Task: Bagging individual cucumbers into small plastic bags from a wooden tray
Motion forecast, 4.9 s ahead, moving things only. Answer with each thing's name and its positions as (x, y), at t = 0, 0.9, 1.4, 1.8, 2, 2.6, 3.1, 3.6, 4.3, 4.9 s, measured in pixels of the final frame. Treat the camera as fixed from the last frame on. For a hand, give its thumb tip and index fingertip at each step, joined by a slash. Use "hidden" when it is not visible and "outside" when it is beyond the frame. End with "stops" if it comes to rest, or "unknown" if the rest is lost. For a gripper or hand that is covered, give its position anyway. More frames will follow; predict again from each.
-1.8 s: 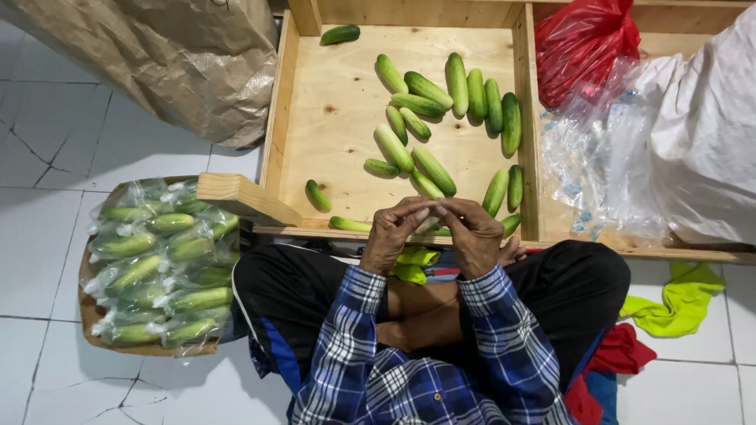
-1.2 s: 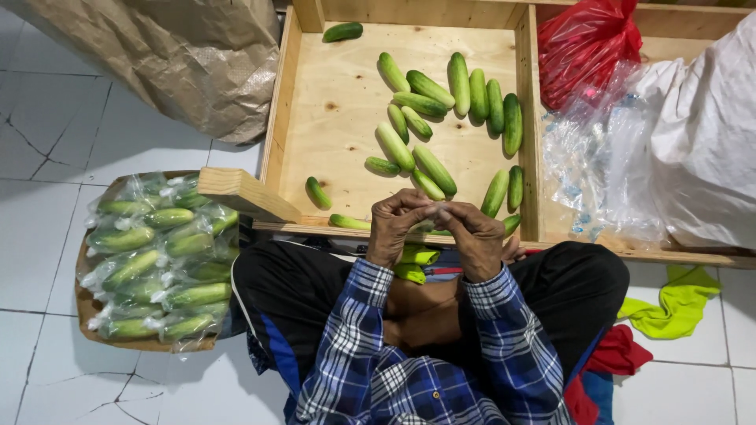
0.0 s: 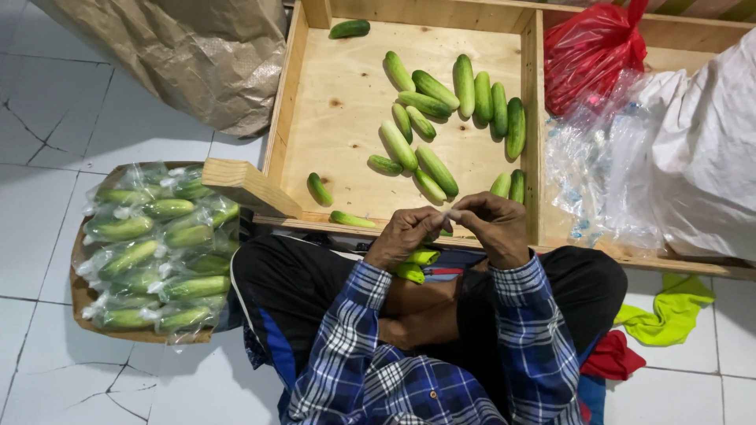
cucumber in a clear plastic bag: (435, 229) (433, 225) (432, 223) (424, 207) (421, 207) (433, 223) (431, 224) (423, 229) (419, 210) (420, 221)
left hand: (443, 214)/(449, 229) (438, 203)/(440, 221) (444, 202)/(443, 222) (428, 193)/(440, 200) (431, 190)/(435, 188) (432, 223)/(447, 222) (425, 234)/(444, 234) (424, 236)/(427, 239) (423, 233)/(421, 237) (407, 221)/(412, 206)
right hand: (451, 211)/(457, 204) (442, 212)/(445, 196) (447, 206)/(450, 199) (428, 199)/(435, 188) (432, 192)/(437, 186) (445, 245)/(448, 238) (437, 255)/(439, 252) (435, 259)/(437, 255) (432, 249)/(433, 244) (428, 212)/(423, 207)

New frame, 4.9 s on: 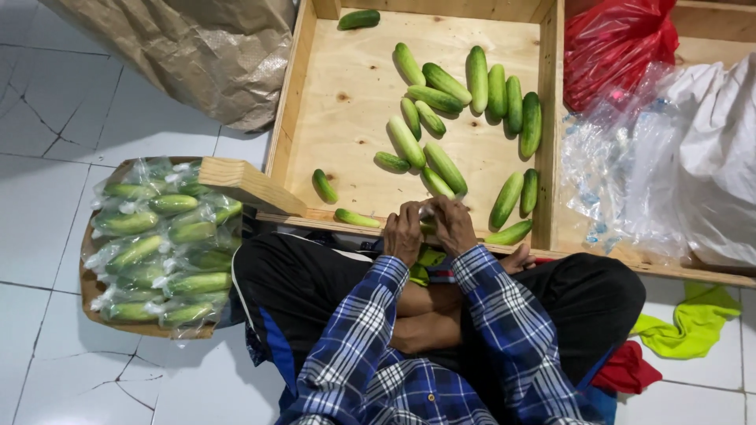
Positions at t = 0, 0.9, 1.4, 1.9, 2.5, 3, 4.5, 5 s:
cucumber in a clear plastic bag: (426, 220) (422, 215) (424, 220) (425, 220) (422, 223) (423, 225) (443, 228) (443, 227)
left hand: (413, 220)/(418, 205) (413, 205)/(412, 201) (412, 209)/(412, 205) (414, 208)/(413, 208) (415, 214)/(418, 209) (415, 215)/(412, 209) (434, 216)/(437, 212) (436, 217)/(435, 212)
right hand: (435, 211)/(430, 206) (426, 197)/(427, 195) (420, 203)/(423, 198) (419, 202)/(422, 197) (412, 219)/(415, 204) (419, 218)/(422, 209) (439, 221)/(438, 215) (441, 222)/(439, 215)

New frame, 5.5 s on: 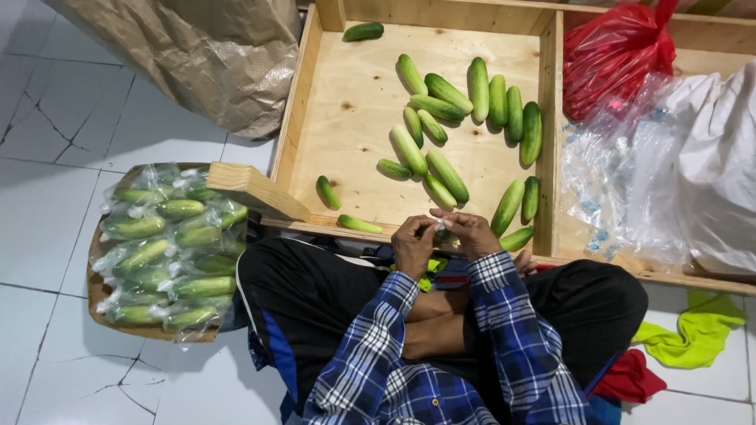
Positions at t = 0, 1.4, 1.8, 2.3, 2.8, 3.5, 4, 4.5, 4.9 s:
cucumber in a clear plastic bag: (444, 236) (445, 239) (446, 238) (443, 239) (433, 230) (340, 248) (196, 255) (207, 253) (204, 255)
left hand: (439, 225)/(436, 222) (442, 227)/(439, 222) (438, 225)/(437, 225) (432, 223)/(429, 226) (421, 219)/(419, 220) (299, 237)/(302, 233) (160, 251)/(164, 249) (186, 244)/(190, 250) (177, 248)/(180, 248)
right hand: (441, 222)/(439, 219) (443, 222)/(441, 225) (438, 221)/(438, 218) (435, 219)/(435, 217) (431, 224)/(428, 204) (348, 271)/(355, 222) (210, 271)/(204, 241) (224, 264)/(212, 249) (227, 269)/(216, 253)

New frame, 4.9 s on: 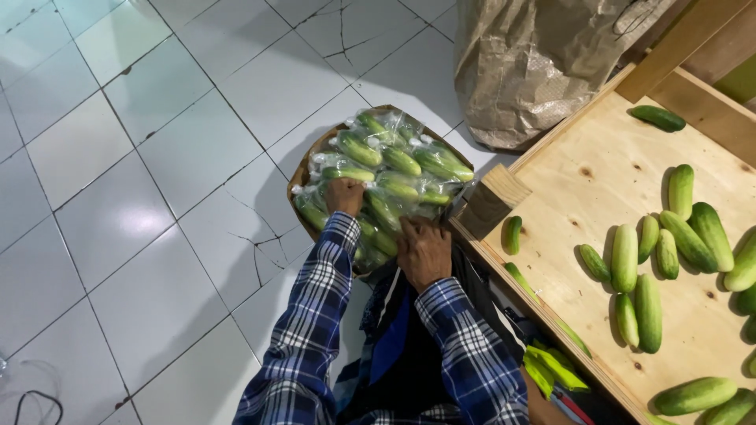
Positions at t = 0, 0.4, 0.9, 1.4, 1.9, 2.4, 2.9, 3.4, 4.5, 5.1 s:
slender light green cucumber: (520, 280) (520, 280) (520, 280) (520, 280) (520, 280) (520, 280) (521, 278) (549, 276) (588, 297) (574, 300)
neon yellow-green cloth: (550, 368) (550, 368) (550, 368) (550, 368) (550, 368) (550, 368) (550, 368) (550, 368) (550, 368) (525, 349)
left hand: (364, 187)/(364, 188) (360, 184)/(358, 185) (361, 184)/(358, 183) (344, 191)/(342, 186) (442, 242)/(443, 239) (529, 271)/(538, 267) (512, 272)/(522, 266) (525, 277)/(548, 263) (587, 308)/(586, 293) (578, 297)/(577, 292)
right hand: (399, 238)/(400, 219) (398, 235)/(402, 216) (397, 237)/(403, 217) (403, 235)/(410, 216) (418, 262)/(429, 244) (525, 306)/(535, 280) (525, 292)/(526, 288) (574, 279)/(558, 283) (635, 347)/(622, 336) (538, 366)/(539, 354)

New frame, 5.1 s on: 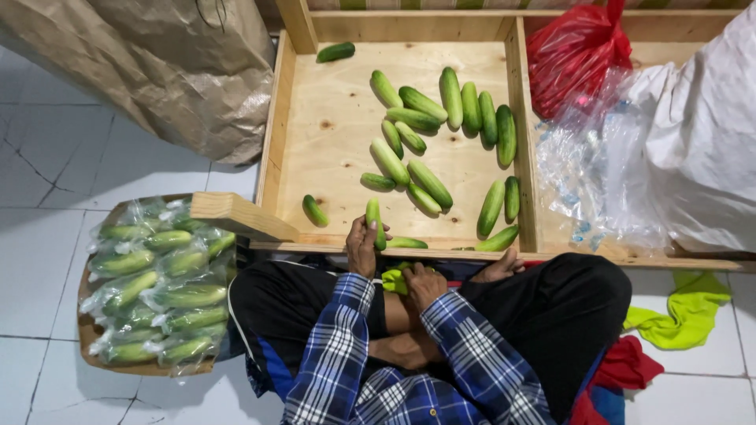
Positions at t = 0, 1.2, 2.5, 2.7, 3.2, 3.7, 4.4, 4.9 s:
slender light green cucumber: (376, 223) (418, 244) (429, 292) (417, 268) (419, 269) (415, 258) (429, 288) (418, 261)
neon yellow-green cloth: (397, 279) (445, 287) (447, 273) (424, 315) (421, 307) (433, 304) (450, 274) (435, 302)
left hand: (372, 220)/(375, 216) (411, 251)/(411, 232) (419, 275)/(426, 257) (398, 268)/(408, 252) (395, 264)/(414, 255) (397, 257)/(419, 243) (421, 269)/(435, 255) (404, 257)/(428, 242)
right hand: (411, 282)/(406, 273) (451, 298)/(454, 282) (454, 274)/(449, 252) (428, 323)/(421, 302) (427, 319)/(420, 297) (433, 317)/(430, 294) (449, 284)/(448, 263) (426, 315)/(429, 294)

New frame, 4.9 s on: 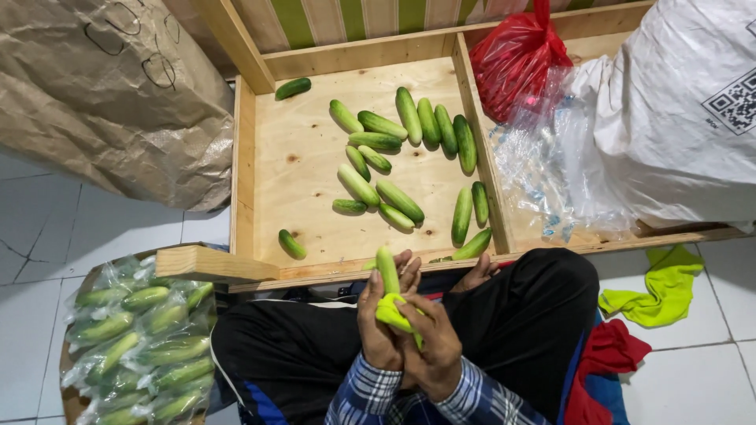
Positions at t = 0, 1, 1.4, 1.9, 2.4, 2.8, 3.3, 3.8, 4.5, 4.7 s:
slender light green cucumber: (389, 275) (407, 292) (392, 259) (387, 259) (374, 257) (446, 225) (512, 171) (503, 171) (496, 169) (490, 182)
neon yellow-green cloth: (398, 315) (417, 252) (406, 282) (410, 271) (402, 291) hidden hidden hidden hidden hidden
small empty clear plastic bag: hidden hidden hidden hidden hidden hidden hidden hidden (523, 156) (512, 146)
left hand: (375, 273)/(397, 255) (403, 272)/(412, 254) (381, 254)/(408, 246) (380, 249)/(396, 241) (366, 242)/(375, 237) (459, 215)/(447, 208) (523, 178)/(510, 168) (513, 175)/(500, 170) (509, 170)/(499, 167) (498, 175)/(495, 171)
right hand: (401, 328)/(401, 306) (418, 257)/(425, 238) (413, 291)/(411, 268) (405, 275)/(412, 256) (399, 296)/(400, 276) (492, 218)/(493, 206) (518, 203)/(523, 192) (501, 205)/(494, 186) (520, 183)/(514, 178) (495, 185)/(500, 160)

